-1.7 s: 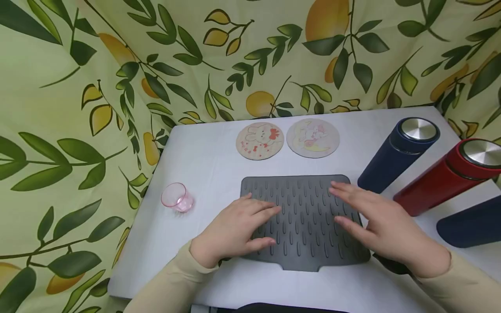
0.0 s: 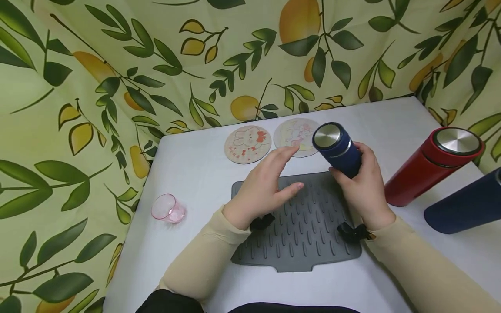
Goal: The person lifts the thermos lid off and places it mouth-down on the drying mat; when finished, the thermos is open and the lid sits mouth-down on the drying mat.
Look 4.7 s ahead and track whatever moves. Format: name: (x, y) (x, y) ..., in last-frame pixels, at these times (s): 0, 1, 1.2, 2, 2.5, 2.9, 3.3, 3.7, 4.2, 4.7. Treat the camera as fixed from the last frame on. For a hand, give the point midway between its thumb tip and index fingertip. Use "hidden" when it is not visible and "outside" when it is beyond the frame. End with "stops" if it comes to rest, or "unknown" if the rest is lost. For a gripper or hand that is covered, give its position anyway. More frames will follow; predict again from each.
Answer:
navy thermos body: (348, 162) (338, 172) (335, 173) (332, 176) (330, 177) (331, 178) (330, 179) (333, 180) (333, 174) (352, 154)
navy steel-topped lid: (330, 140) (293, 177) (290, 179) (283, 183) (281, 186) (281, 187) (280, 190) (282, 188) (267, 190) (249, 191)
left hand: (304, 167) (298, 181) (296, 182) (287, 176) (289, 190) (289, 189) (286, 184) (288, 192) (275, 190) (256, 190)
right hand: (349, 156) (327, 176) (324, 178) (321, 181) (320, 183) (321, 184) (320, 185) (322, 185) (334, 175) (358, 151)

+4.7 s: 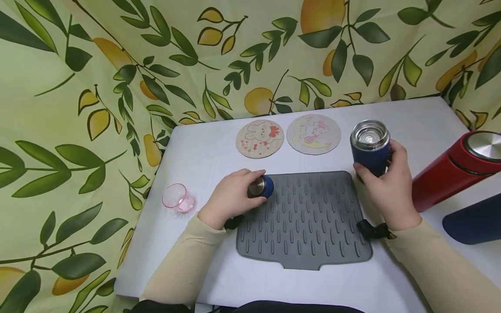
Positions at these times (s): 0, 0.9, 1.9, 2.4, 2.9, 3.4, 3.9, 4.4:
navy thermos body: (373, 154) (382, 148) stops
red thermos body: (438, 182) (438, 182) (438, 182) (438, 182) (438, 182) (419, 178) (376, 180) (370, 186)
red steel-topped lid: (483, 151) (483, 151) (483, 151) (483, 151) (483, 151) (419, 148) (342, 170) (316, 185)
left hand: (268, 186) (258, 189) (261, 188) (266, 186) (295, 186) (322, 179) (323, 177) (323, 188)
right hand: (378, 151) (393, 143) (402, 170) (465, 199) (465, 178) (423, 167) (373, 178) (350, 186)

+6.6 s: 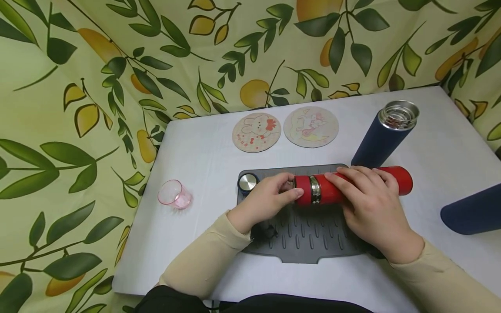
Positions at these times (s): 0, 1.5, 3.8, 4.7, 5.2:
red thermos body: (362, 185) (392, 170) (431, 156) stops
red steel-topped lid: (301, 190) (289, 180) (303, 191) stops
navy thermos body: (474, 211) (474, 211) (474, 211) (420, 205) (400, 212)
navy steel-topped lid: hidden hidden hidden (393, 190) (342, 206)
left hand: (305, 188) (296, 181) (308, 191) (321, 190) (339, 213)
right hand: (338, 190) (395, 166) outside (410, 189) (365, 207)

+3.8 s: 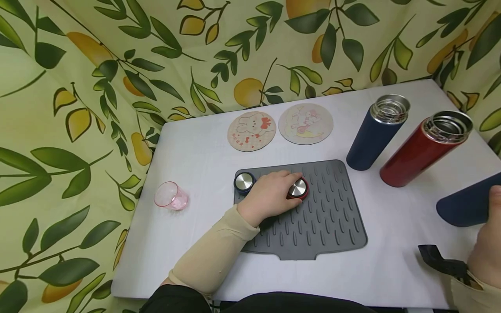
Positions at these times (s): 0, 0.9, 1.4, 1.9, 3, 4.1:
navy thermos body: (471, 203) (411, 198) (392, 205) (380, 203) (374, 198) (373, 197)
navy steel-topped lid: hidden (385, 184) (336, 202) (322, 210) (315, 206) (313, 208)
left hand: (304, 189) (315, 187) (332, 209) (326, 215) (320, 214) (319, 208)
right hand: outside (401, 183) (359, 202) (346, 204) (337, 200) (336, 199)

